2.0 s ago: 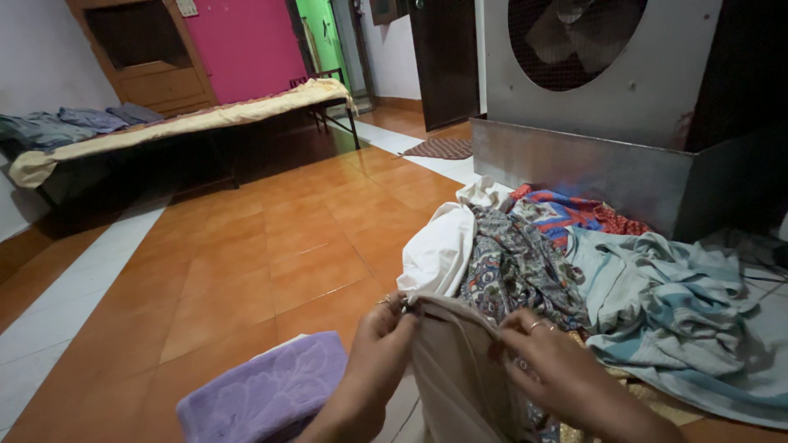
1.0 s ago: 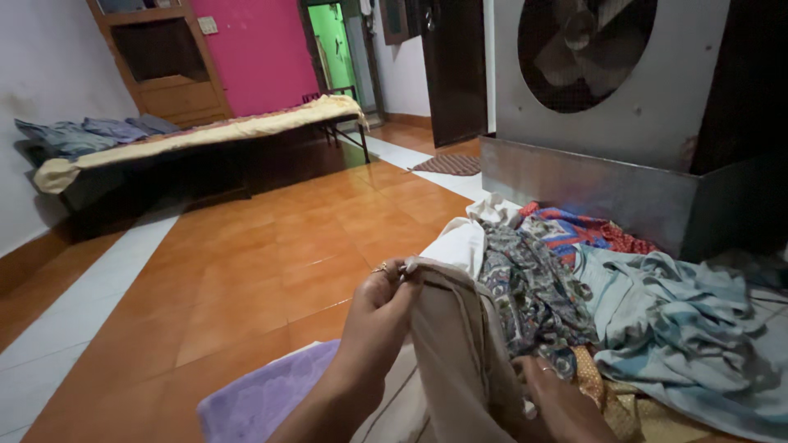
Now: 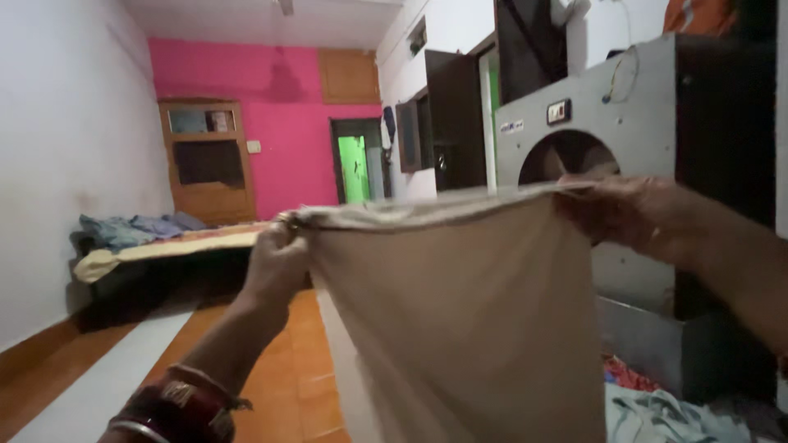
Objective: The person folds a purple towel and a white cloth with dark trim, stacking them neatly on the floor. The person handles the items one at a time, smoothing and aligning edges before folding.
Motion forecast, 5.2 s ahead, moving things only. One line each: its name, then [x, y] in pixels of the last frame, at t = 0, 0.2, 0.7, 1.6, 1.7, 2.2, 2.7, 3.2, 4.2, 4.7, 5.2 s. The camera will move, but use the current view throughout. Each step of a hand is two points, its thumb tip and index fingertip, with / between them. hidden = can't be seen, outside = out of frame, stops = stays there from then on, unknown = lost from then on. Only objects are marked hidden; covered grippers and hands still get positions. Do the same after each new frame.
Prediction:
white cloth with dark trim: [462, 326] [480, 307] [489, 281] [461, 304] [459, 308] [461, 341] [464, 304] [503, 416] outside outside outside
left hand: [309, 225]/[323, 217] [301, 209]/[311, 208] [281, 182]/[302, 181] [448, 173]/[451, 185] [447, 194]/[444, 186] [415, 239]/[404, 220] [427, 442]/[430, 419] outside outside outside outside
right hand: [573, 182]/[561, 199] [600, 158]/[572, 155] [681, 98]/[682, 127] [470, 125]/[442, 186] [463, 119]/[436, 183] [435, 225]/[440, 204] [459, 135]/[439, 114] [615, 303]/[604, 280] outside outside outside

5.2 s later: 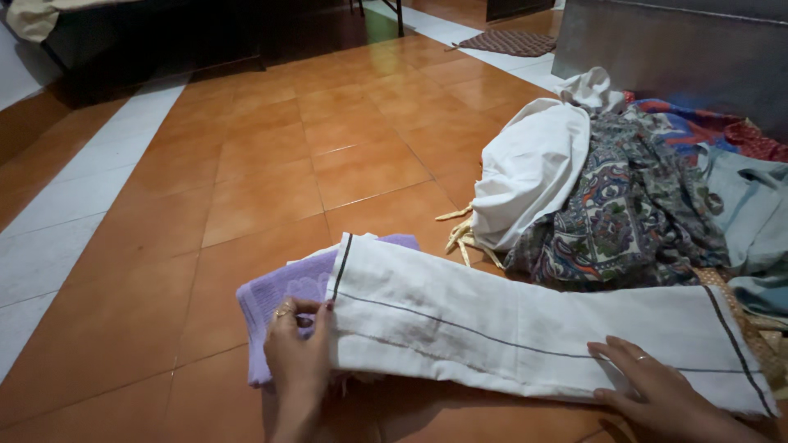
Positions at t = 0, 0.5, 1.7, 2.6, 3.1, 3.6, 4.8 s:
white cloth with dark trim: [542, 335] [535, 331] [520, 331] [518, 336] [515, 334] [535, 333] [587, 345]
left hand: [325, 302]/[315, 309] [322, 322]/[304, 314] [407, 352]/[412, 335] [409, 353]/[416, 287] [401, 331]/[388, 286] [360, 301]/[328, 299] [662, 343]/[626, 300]
right hand: [598, 393]/[589, 345] [622, 390]/[621, 342] [631, 372]/[633, 366] [658, 342]/[661, 330] [677, 347]/[723, 314] [607, 376]/[605, 325] [648, 315]/[631, 334]

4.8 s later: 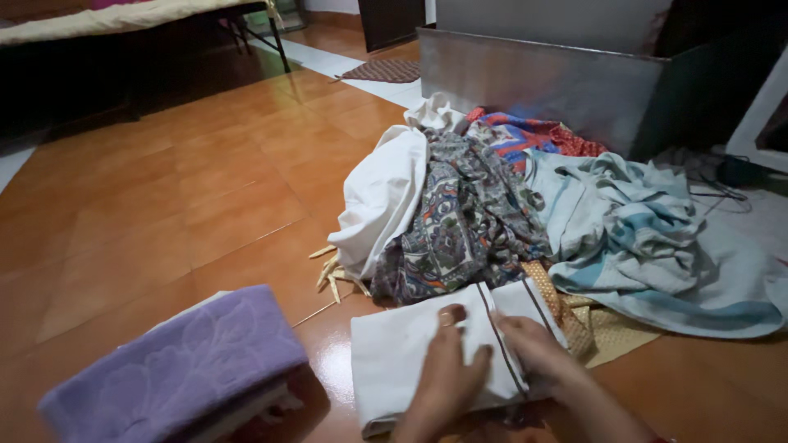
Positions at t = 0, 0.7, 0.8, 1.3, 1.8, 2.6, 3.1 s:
white cloth with dark trim: [443, 357] [473, 355] [471, 352] [441, 360] [398, 389] [386, 362] [209, 362]
left hand: [488, 344]/[460, 309] [405, 364]/[367, 351] [407, 368]/[372, 362] [373, 375]/[363, 369] [344, 411]/[346, 408] [301, 362]/[316, 349] [118, 390]/[116, 381]
right hand: [494, 315]/[490, 334] [519, 310]/[541, 283] [488, 330]/[495, 303] [431, 388]/[434, 339] [436, 389]/[440, 339] [455, 305]/[458, 305] [294, 338]/[312, 311]

